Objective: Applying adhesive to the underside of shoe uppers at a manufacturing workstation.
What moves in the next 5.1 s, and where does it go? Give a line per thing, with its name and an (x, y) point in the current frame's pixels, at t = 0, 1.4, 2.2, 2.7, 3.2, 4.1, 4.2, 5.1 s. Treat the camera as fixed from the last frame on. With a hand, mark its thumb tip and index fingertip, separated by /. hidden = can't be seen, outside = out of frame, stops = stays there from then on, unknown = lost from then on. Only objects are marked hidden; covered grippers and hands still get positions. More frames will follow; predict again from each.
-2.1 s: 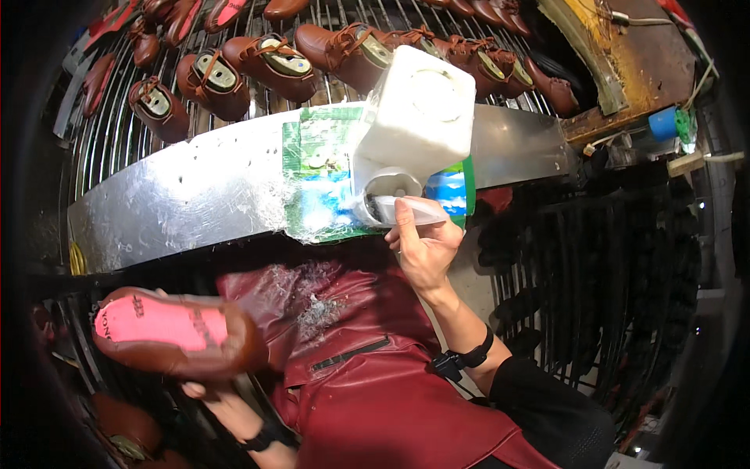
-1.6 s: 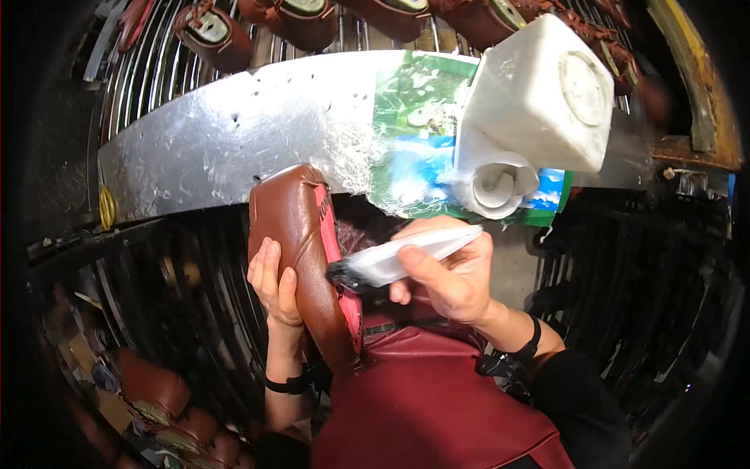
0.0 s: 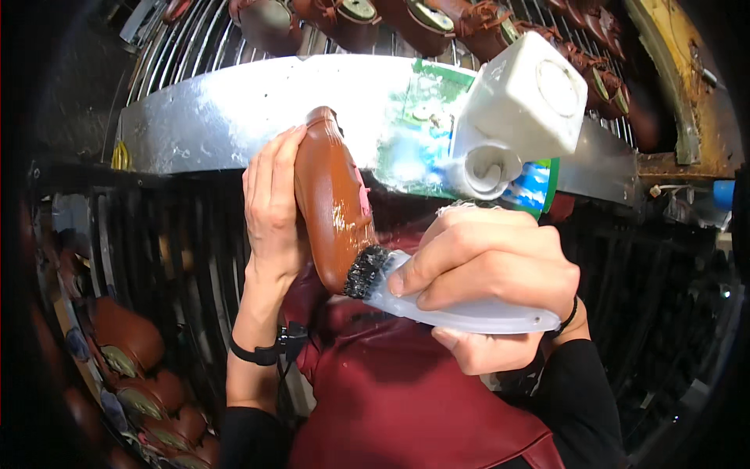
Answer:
white brush with black bristles: (445, 303) (478, 185) (431, 315) (467, 226) (373, 157) (486, 137) (490, 143) (483, 187)
brown leather shoe with pink underside: (334, 202) (350, 235) (318, 215) (292, 195) (279, 169) (248, 28) stops
left hand: (323, 184)/(300, 129) (312, 262)/(309, 218) (275, 204)/(292, 183) (326, 202)/(318, 159) (236, 150)/(244, 132) (226, 168)/(218, 165) (218, 293)/(215, 293) (231, 291)/(214, 279)
right hand: (441, 318)/(432, 297) (497, 172)/(484, 178) (413, 320)/(417, 308) (470, 258)/(425, 214) (412, 128)/(395, 138) (524, 136)/(499, 134) (528, 142)/(503, 137) (485, 183)/(491, 177)

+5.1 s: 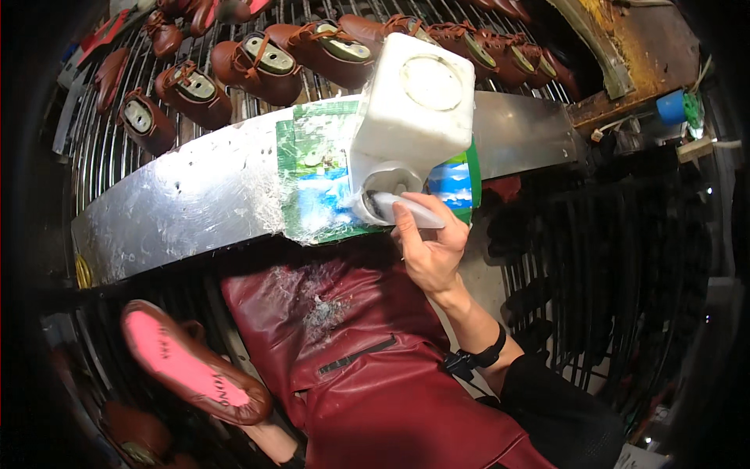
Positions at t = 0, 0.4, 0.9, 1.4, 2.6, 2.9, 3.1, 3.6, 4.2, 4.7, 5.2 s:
white brush with black bristles: (407, 210) (399, 229) (278, 190) (320, 310) (300, 234) (381, 199) (425, 200) (367, 205) (366, 362) (364, 355) (317, 217)
brown leather shoe with pink underside: (195, 363) (260, 301) (261, 300) (260, 294) (226, 217) (193, 188) (228, 261) (288, 295) (260, 282) (241, 273) (243, 261)
left hand: (214, 366)/(197, 359) (236, 306)/(213, 302) (245, 305)/(235, 298) (239, 292)/(229, 282) (223, 241)/(194, 188) (205, 248)/(164, 199) (213, 304)/(179, 257) (262, 337)/(249, 286) (223, 300)/(226, 258) (199, 287)/(215, 261) (264, 284)/(232, 258)
right hand: (407, 206)/(413, 197) (403, 215)/(390, 216) (267, 192)/(271, 193) (316, 320)/(306, 310) (300, 263)/(267, 232) (374, 205)/(374, 194) (419, 194)/(418, 192) (386, 187)/(374, 198) (352, 371)/(345, 358) (364, 371)/(336, 355) (331, 231)/(285, 219)

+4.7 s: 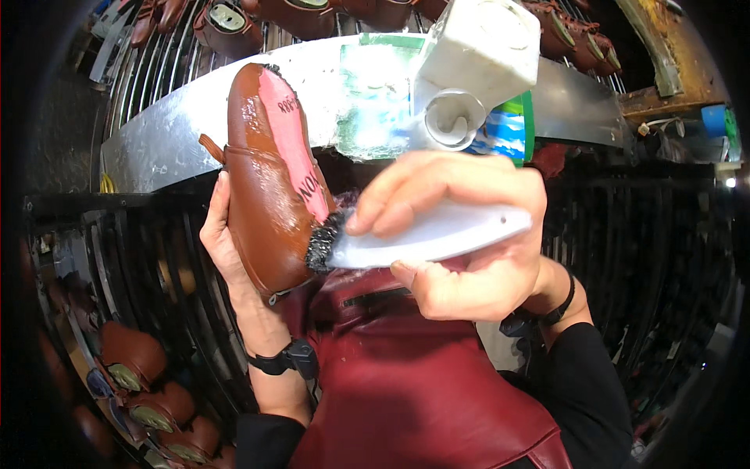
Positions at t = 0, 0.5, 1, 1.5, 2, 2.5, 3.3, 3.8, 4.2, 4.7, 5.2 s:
white brush with black bristles: (416, 238) (384, 93) (407, 119) (408, 118) (392, 153) (483, 138) (386, 146) (342, 113) (377, 317) (410, 261) (363, 50)
brown leather shoe with pink underside: (275, 182) (279, 173) (192, 75) (179, 58) (209, 32) stops
brown leather shoe with pink underside: hidden hidden hidden hidden hidden hidden (289, 202) (287, 208) (289, 202) (300, 196) (257, 101)
left hand: (229, 178)/(254, 153) (299, 191)/(270, 160) (166, 73)/(158, 68) (179, 40)/(146, 50) (212, 333)/(202, 339) (257, 225)/(232, 219) (288, 212)/(276, 199) (280, 211)/(271, 199) (283, 197)/(270, 179) (290, 182)/(264, 139) (268, 136)/(251, 80)
right hand: (411, 262)/(384, 230) (395, 109)/(350, 89) (427, 100)/(410, 116) (432, 91)/(424, 107) (402, 131)/(392, 142) (493, 128)/(485, 126) (399, 130)/(388, 134) (338, 103)/(338, 111) (374, 326)/(363, 312) (395, 280)/(389, 253) (363, 76)/(337, 42)

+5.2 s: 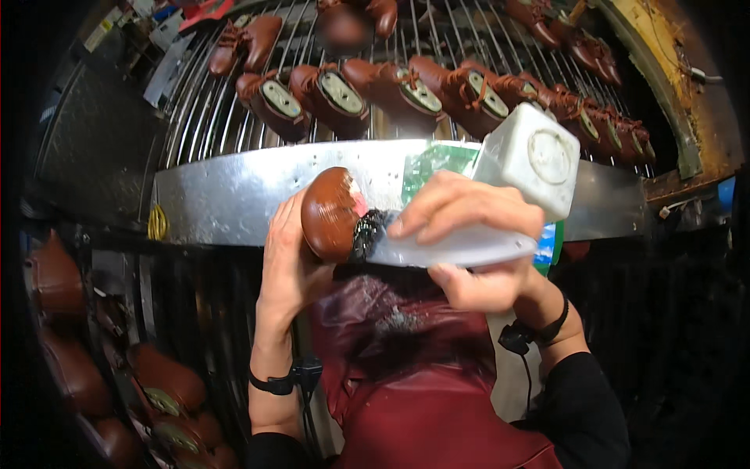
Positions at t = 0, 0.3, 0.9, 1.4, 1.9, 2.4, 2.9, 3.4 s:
white brush with black bristles: (443, 244) (458, 234) (500, 249) (444, 336) (448, 368) (452, 289) (479, 302) (504, 246)
brown leather shoe with pink underside: (332, 216) (313, 184) (379, 300) (371, 298) (351, 291) (336, 279) (344, 294) (224, 143)
left hand: (340, 248)/(327, 195) (318, 241)/(293, 183) (347, 329)/(341, 288) (327, 312)/(340, 278) (307, 284)/(325, 263) (367, 311)/(338, 281) (295, 299)/(306, 270) (205, 123)/(199, 120)
right hand: (440, 263)/(426, 237) (453, 234)/(452, 226) (521, 236)/(507, 242) (446, 337)/(441, 332) (439, 378)/(437, 363) (438, 316)/(416, 281) (490, 300)/(481, 300) (505, 262)/(518, 243)

